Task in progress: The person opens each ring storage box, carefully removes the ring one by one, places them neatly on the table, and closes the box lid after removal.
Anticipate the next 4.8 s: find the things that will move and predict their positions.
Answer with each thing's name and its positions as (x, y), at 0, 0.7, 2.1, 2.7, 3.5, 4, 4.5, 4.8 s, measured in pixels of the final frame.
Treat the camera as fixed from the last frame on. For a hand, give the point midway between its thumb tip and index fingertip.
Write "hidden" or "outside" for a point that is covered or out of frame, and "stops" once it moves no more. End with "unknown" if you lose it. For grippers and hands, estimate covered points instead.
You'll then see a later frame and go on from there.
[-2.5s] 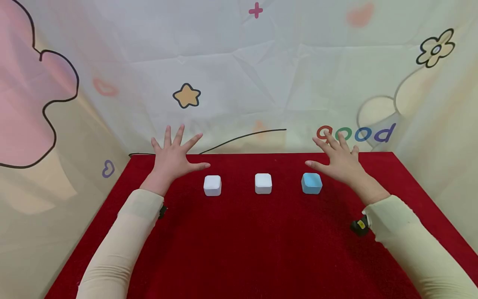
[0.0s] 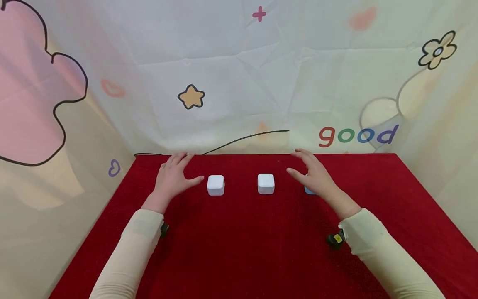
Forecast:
left hand: (202, 165) (205, 172) (211, 181) (212, 183) (216, 184) stops
right hand: (289, 161) (270, 168) (242, 179) (234, 180) (228, 181) (225, 180) stops

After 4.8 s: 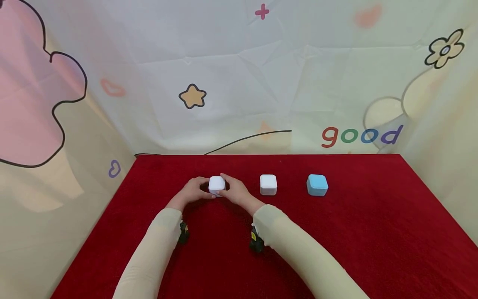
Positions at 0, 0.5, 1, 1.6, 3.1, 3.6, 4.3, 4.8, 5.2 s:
right hand: (223, 180) (223, 181) (223, 181) (223, 180) (222, 177) (222, 176) (222, 173) stops

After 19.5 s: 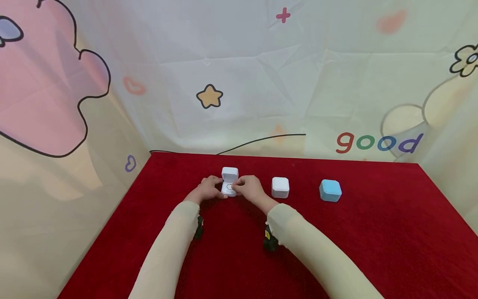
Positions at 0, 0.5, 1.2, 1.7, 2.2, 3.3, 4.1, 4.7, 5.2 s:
small metal ring: (229, 188) (228, 186) (227, 181) (226, 184) (225, 187) (222, 198) (219, 209) (217, 217) (218, 222)
right hand: (236, 185) (235, 184) (232, 181) (233, 183) (231, 186) (228, 196) (226, 206) (225, 213) (224, 217)

